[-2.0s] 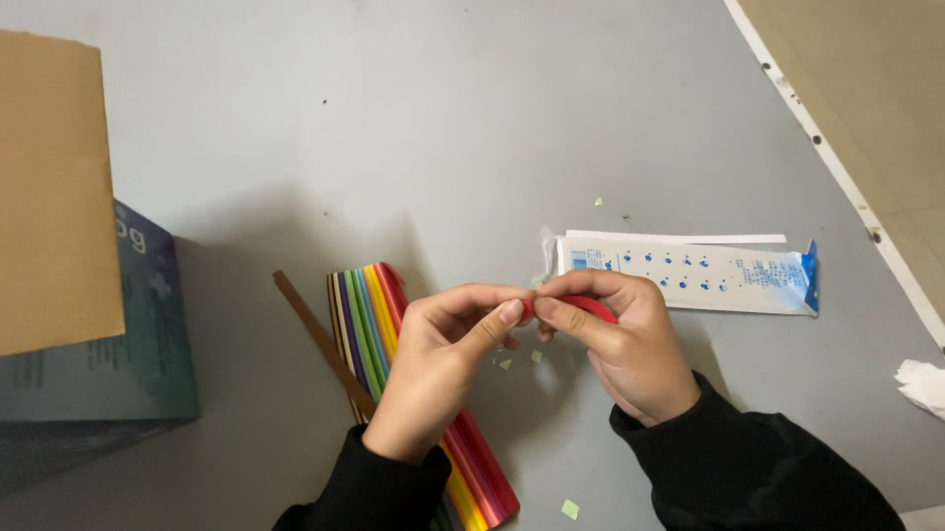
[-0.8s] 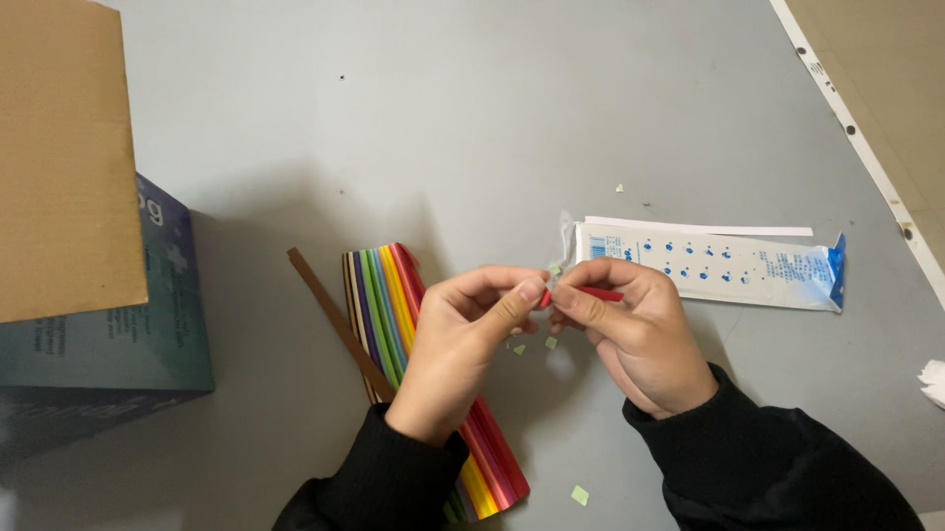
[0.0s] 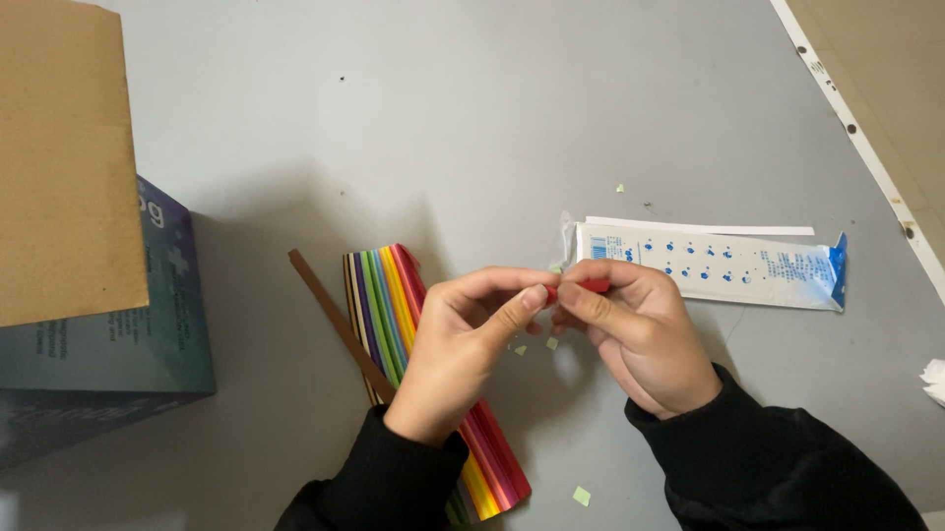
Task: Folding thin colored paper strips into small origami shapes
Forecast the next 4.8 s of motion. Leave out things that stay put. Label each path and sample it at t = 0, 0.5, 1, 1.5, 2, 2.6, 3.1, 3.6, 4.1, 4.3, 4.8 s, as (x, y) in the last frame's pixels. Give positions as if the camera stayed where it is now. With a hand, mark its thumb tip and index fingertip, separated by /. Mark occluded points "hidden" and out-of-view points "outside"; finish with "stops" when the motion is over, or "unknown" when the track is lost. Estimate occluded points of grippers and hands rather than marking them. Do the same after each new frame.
red paper strip star: (552, 294) (547, 292) (549, 301) (550, 285) (554, 301) (546, 281) (549, 291) (553, 311) stops
left hand: (544, 295)/(558, 285) (539, 283)/(555, 277) (541, 291)/(544, 281) (545, 288)/(554, 275) (547, 298)/(566, 291) (538, 277)/(547, 272) (540, 284)/(548, 282) (548, 315)/(534, 321) (543, 306)/(528, 321) stops
right hand: (565, 290)/(559, 300) (559, 293)/(559, 299) (560, 298)/(560, 304) (570, 283)/(562, 292) (562, 304)/(556, 305) (553, 292)/(555, 267) (542, 298)/(552, 279) (546, 320)/(552, 301) (547, 321)/(563, 302) stops

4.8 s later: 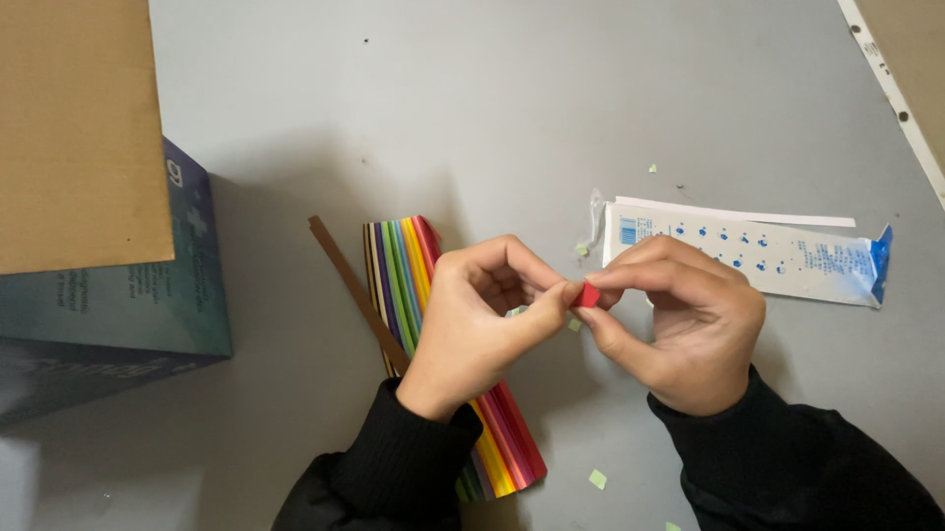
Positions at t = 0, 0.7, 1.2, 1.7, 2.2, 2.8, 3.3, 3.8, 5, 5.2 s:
red paper strip star: (588, 295) (597, 288) (599, 285) (595, 280) (593, 279) (592, 274) stops
left hand: (582, 287)/(559, 303) (583, 289)/(582, 290) (578, 286)/(586, 255) (589, 287)/(590, 269) (583, 277)/(582, 266) (579, 273)/(583, 285) (568, 271)/(586, 283) (576, 266)/(584, 275) (565, 264)/(570, 269) (562, 262)/(569, 272)
right hand: (574, 298)/(591, 279) (586, 300)/(601, 276) (591, 298)/(607, 271) (588, 289)/(601, 265) (589, 287)/(602, 264) (586, 279)/(601, 258) (590, 282)/(603, 263) (590, 271)/(598, 256) (588, 279)/(597, 254) (589, 280)/(594, 256)

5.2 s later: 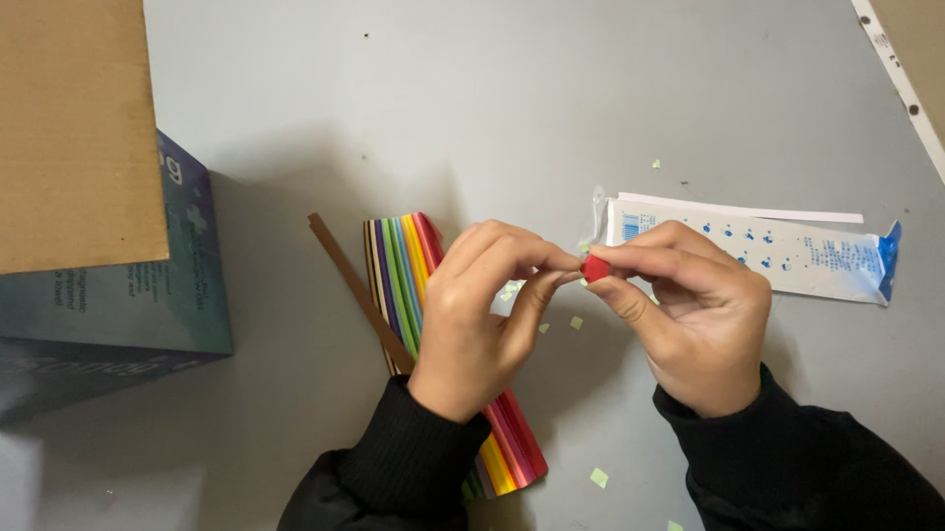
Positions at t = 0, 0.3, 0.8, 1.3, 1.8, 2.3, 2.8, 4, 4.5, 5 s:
red paper strip star: (595, 268) (595, 270) (595, 273) (600, 284) (608, 282) (607, 281) (613, 295) (612, 287) stops
left hand: (564, 259)/(571, 270) (564, 257)/(568, 271) (555, 260)/(565, 271) (571, 268)/(574, 276) (580, 275)/(585, 282) (573, 272)/(579, 277) (582, 282)/(588, 290) (579, 284)/(582, 293) (592, 284)/(595, 287) (592, 284)/(594, 288)
right hand: (591, 278)/(597, 253) (589, 279)/(597, 254) (586, 283)/(595, 259) (599, 303)/(592, 272) (597, 301)/(604, 274) (594, 300)/(605, 275) (612, 314)/(594, 280) (594, 312)/(604, 285) (612, 306)/(616, 275) (606, 304)/(612, 279)

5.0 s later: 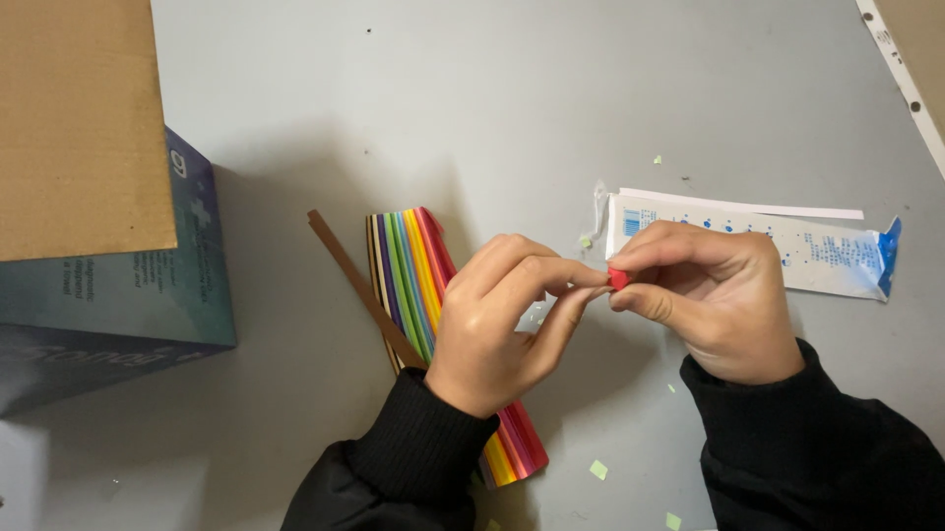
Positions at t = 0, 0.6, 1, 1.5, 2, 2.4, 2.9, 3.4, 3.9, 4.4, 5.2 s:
red paper strip star: (619, 279) (618, 281) (613, 281) (618, 280) (607, 250) (545, 386) stops
brown paper strip: (375, 313) (375, 313) (375, 313) (375, 313) (375, 313) (375, 313) (375, 313) (372, 340) (364, 369) (352, 354) (513, 373)
left hand: (594, 277)/(596, 281) (589, 276)/(595, 283) (589, 280)/(588, 286) (587, 274)/(590, 285) (449, 209)/(460, 220) (332, 196)/(333, 202) (431, 243)/(379, 187) (363, 243)/(317, 229) (369, 264)/(337, 225) (378, 268)/(350, 228) (540, 337)/(538, 273)
right hand: (608, 298)/(614, 273) (607, 302)/(611, 277) (599, 303)/(608, 280) (603, 300)/(614, 277) (597, 262)/(603, 245) (586, 276)/(577, 239) (557, 278)/(549, 260) (566, 281)/(553, 269) (560, 285)/(548, 273) (565, 296)/(555, 280) (572, 292)/(571, 305)

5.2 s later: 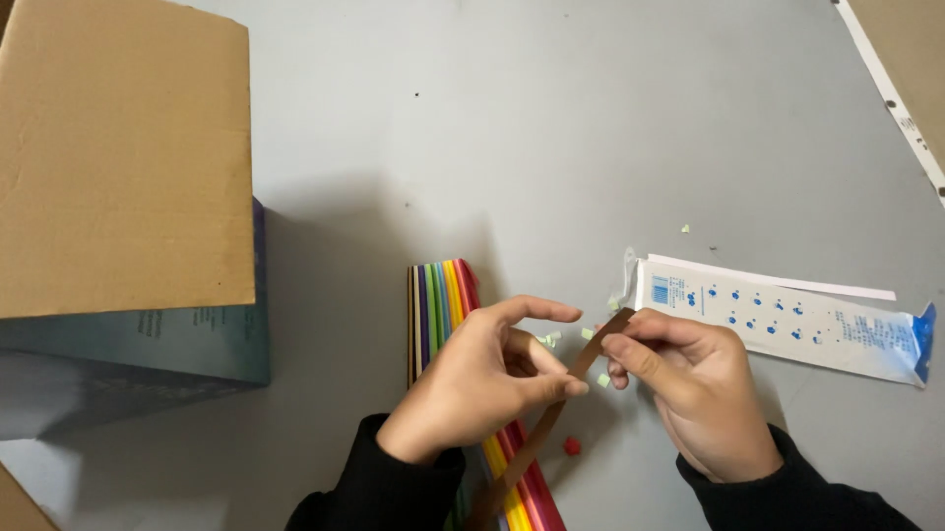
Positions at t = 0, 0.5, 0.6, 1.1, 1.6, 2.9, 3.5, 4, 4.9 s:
brown paper strip: (549, 417) (518, 436) (559, 429) (557, 431) (551, 409) (567, 293) (609, 288) (644, 327) (654, 311)
left hand: (577, 385)/(580, 323) (620, 344)/(618, 335) (623, 343)/(622, 350) (609, 344)/(595, 347) (555, 320)/(544, 218) (603, 306)/(608, 320) (602, 305)/(593, 347) (611, 341)/(582, 377) (607, 316)/(606, 322)
right hand: (611, 345)/(609, 358) (609, 368)/(608, 373) (601, 377)/(596, 379) (596, 362)/(592, 332) (641, 333)/(626, 326) (657, 319)/(649, 308) (647, 336)/(637, 326) (627, 352)/(622, 350) (624, 325)/(605, 331)

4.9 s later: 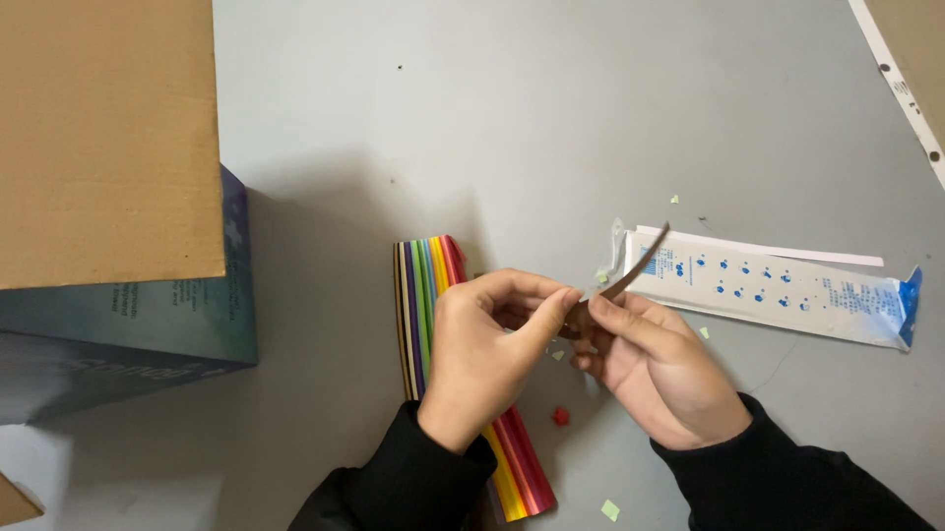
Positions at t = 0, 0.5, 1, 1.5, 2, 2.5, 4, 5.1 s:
brown paper strip: (617, 286) (641, 288) (662, 285) (685, 259) (682, 248) (676, 242) (670, 248) (618, 267)
left hand: (573, 294)/(573, 300) (567, 284)/(565, 292) (568, 288)/(539, 275) (580, 308)/(571, 319) (585, 313)/(576, 326) (577, 311)/(584, 318) (582, 311)/(590, 341) (589, 335)/(590, 343)
right hand: (592, 301)/(574, 309) (589, 315)/(576, 308) (595, 315)/(600, 314) (599, 319)/(591, 309) (603, 317)/(604, 315) (600, 316)/(605, 314) (604, 317)/(608, 314) (599, 317)/(596, 303)

